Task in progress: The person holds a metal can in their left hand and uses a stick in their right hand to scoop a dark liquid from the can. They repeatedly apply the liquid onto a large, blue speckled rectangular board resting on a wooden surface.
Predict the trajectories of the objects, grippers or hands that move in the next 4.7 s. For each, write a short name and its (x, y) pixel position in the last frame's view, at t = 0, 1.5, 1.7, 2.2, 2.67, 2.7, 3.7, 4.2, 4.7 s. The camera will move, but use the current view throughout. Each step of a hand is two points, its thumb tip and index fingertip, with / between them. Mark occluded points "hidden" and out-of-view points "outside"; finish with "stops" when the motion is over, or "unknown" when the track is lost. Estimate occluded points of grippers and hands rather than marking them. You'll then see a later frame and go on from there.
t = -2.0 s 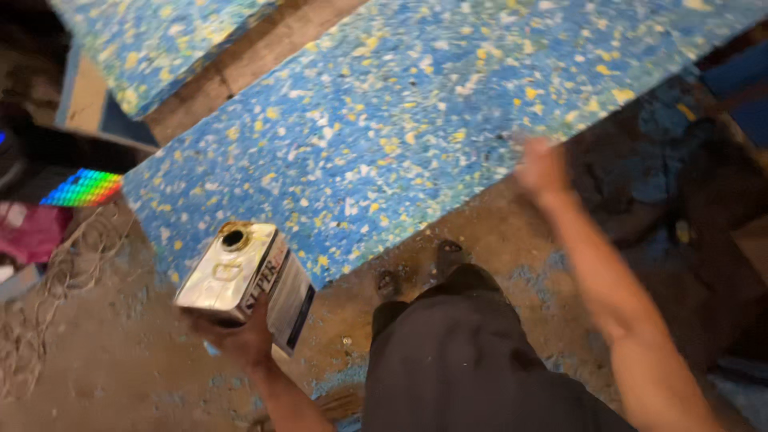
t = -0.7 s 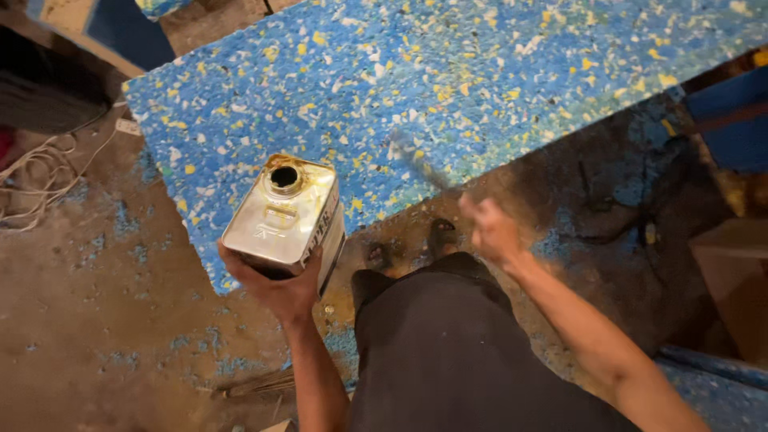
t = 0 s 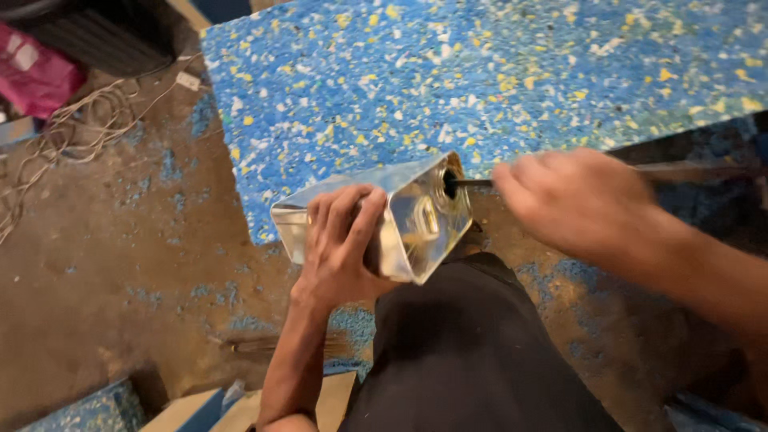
rectangular metal can: (382, 218) (365, 168) (359, 170) (387, 161) (348, 165) (345, 165) (425, 275) (426, 243) (326, 213)
long flat dark stick: (564, 179) (624, 147) (767, 93) (696, 131) (636, 163) (662, 156) (616, 277) (552, 260) hidden
left hand: (421, 273)/(383, 201) (347, 204)/(287, 184) (338, 203)/(278, 187) (359, 192)/(308, 174) (342, 187)/(276, 185) (342, 189)/(274, 186) (437, 347)/(427, 277) (422, 298)/(376, 223) (350, 267)/(250, 246)
right hand: (536, 199)/(534, 195) (661, 195)/(649, 169) (757, 141)/(747, 122) (738, 172)/(734, 153) (654, 204)/(644, 232) (650, 208)/(648, 220) (580, 290)/(565, 274) (589, 299)/(583, 289) (518, 252)/(512, 231)

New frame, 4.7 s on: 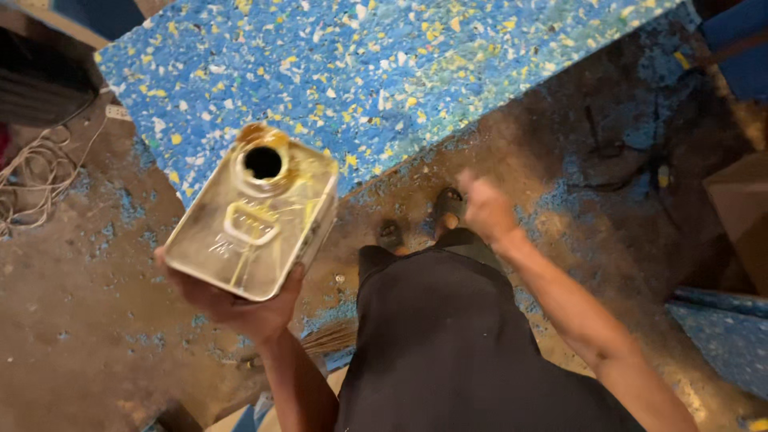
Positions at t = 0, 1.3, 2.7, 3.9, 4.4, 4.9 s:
rectangular metal can: (256, 214) (264, 264) (257, 214) (226, 123) stops
long flat dark stick: hidden (486, 143) (479, 183) (458, 142) (406, 172) (454, 222)
large blue speckled foam board: (408, 42) (408, 42) (408, 42) (449, 46) (469, 19) (424, 52)
left hand: (299, 261)/(175, 270) (306, 301)/(194, 305) (291, 239)/(180, 242) (236, 224)/(228, 225) (251, 220)/(232, 219) (270, 210)/(179, 175)
right hand: (481, 197)/(470, 179) (491, 195)/(486, 177) (489, 211)/(490, 200) (452, 182)/(443, 183) (406, 218)/(402, 214) (444, 265)/(438, 262)

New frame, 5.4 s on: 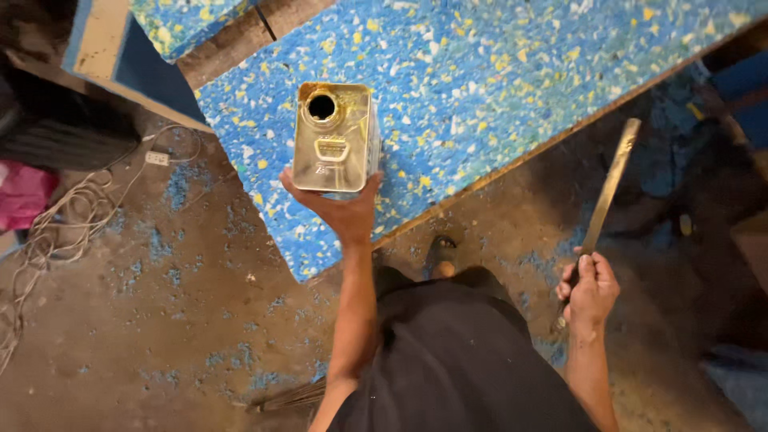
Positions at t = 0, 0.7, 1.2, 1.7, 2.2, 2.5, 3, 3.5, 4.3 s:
rectangular metal can: (336, 139) (258, 285) (117, 299) (94, 283) (108, 276) (122, 278) (156, 272) (169, 296) (150, 248)
long flat dark stick: (600, 218) (413, 204) (324, 232) (302, 264) (308, 262) (323, 258) (376, 144) (390, 72) hidden
left hand: (384, 178)/(287, 177) (296, 336)/(188, 309) (182, 320)/(90, 309) (158, 306)/(82, 291) (180, 314)/(101, 283) (174, 319)/(105, 272) (186, 318)/(112, 285) (202, 330)/(105, 336) (199, 282)/(123, 238)
right hand: (589, 262)/(585, 258) (466, 235)/(458, 230) (359, 275)/(361, 255) (332, 309)/(338, 291) (334, 314)/(340, 290) (347, 306)/(348, 286) (381, 184)/(377, 181) (413, 80)/(416, 83) unknown

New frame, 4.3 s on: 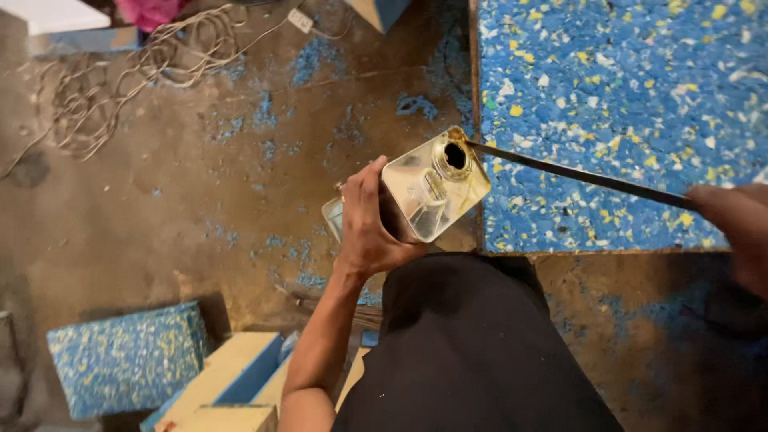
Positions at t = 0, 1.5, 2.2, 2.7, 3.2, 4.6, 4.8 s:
rectangular metal can: (420, 190) (384, 168) (363, 188) (337, 192) (300, 205) (304, 217) (304, 219)
long flat dark stick: hidden (639, 112) (678, 40) (578, 60) (462, 81) (490, 94) (521, 90)
left hand: (433, 239)/(385, 166) (410, 226)/(318, 186) (382, 232)/(296, 201) (361, 237)/(276, 206) (326, 250)/(242, 223) (326, 260)/(244, 229) (328, 261)/(248, 229)

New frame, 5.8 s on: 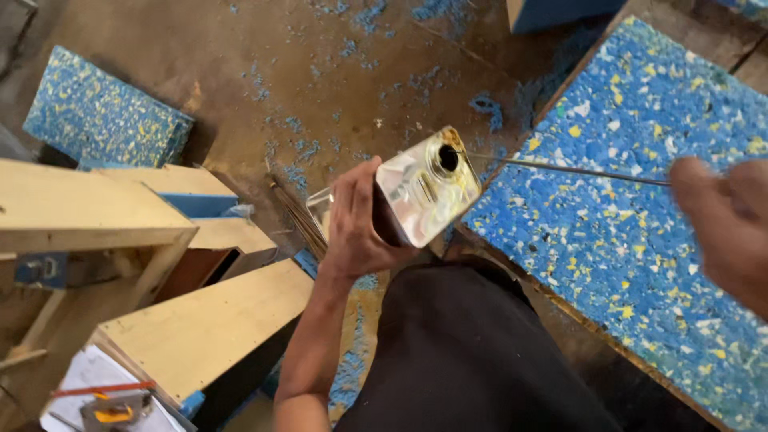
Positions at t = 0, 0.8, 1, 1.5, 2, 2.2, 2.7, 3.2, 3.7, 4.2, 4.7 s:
rectangular metal can: (410, 192) (431, 295) (457, 313) (541, 381) (521, 380) (525, 372) (477, 368) (434, 352) (469, 413) (522, 405) outside
long flat dark stick: (612, 175) (573, 276) (640, 215) (704, 98) (644, 145) (605, 187) (639, 176) (614, 320) (640, 348) (608, 285) (559, 266)
left hand: (428, 245)/(376, 172) (430, 353)/(375, 276) (475, 387)/(384, 316) outside/(461, 416) outside/(456, 426) (564, 427)/(463, 416) (503, 419)/(412, 388) (457, 396)/(400, 345) outside/(456, 400) outside/(458, 412) outside
right hand: (672, 202)/(657, 173) (618, 307)/(603, 312) (651, 249)/(638, 252) (707, 130)/(703, 99) (681, 172)/(671, 170) (649, 198)/(653, 215) (657, 213)/(636, 189) (684, 367)/(656, 321) (631, 369)/(633, 349) (649, 318)/(636, 324) (594, 276)/(572, 263)

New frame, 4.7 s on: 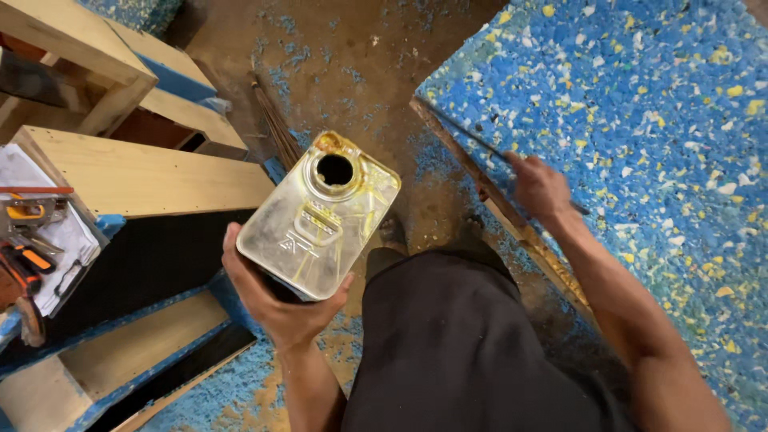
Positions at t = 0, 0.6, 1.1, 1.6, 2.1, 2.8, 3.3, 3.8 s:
rectangular metal can: (319, 218) (281, 212) (303, 153) (347, 74) (349, 30) (227, 45) (269, 45) outside
long flat dark stick: (498, 154) (501, 129) (492, 165) (514, 130) (464, 184) (563, 45) (550, 87) hidden
left hand: (350, 284)/(235, 239) (307, 261)/(216, 218) (318, 203)/(264, 133) (348, 142)/(342, 40) (317, 74)/outside (240, 102)/(144, 30) (272, 95)/(207, 8) (270, 27)/outside
right hand: (527, 165)/(510, 154) (512, 168)/(498, 145) (538, 211)/(537, 191) (471, 129)/(472, 124) (467, 217)/(462, 219) (552, 95)/(557, 82) (506, 158)/(519, 142) (401, 204)/(422, 199)

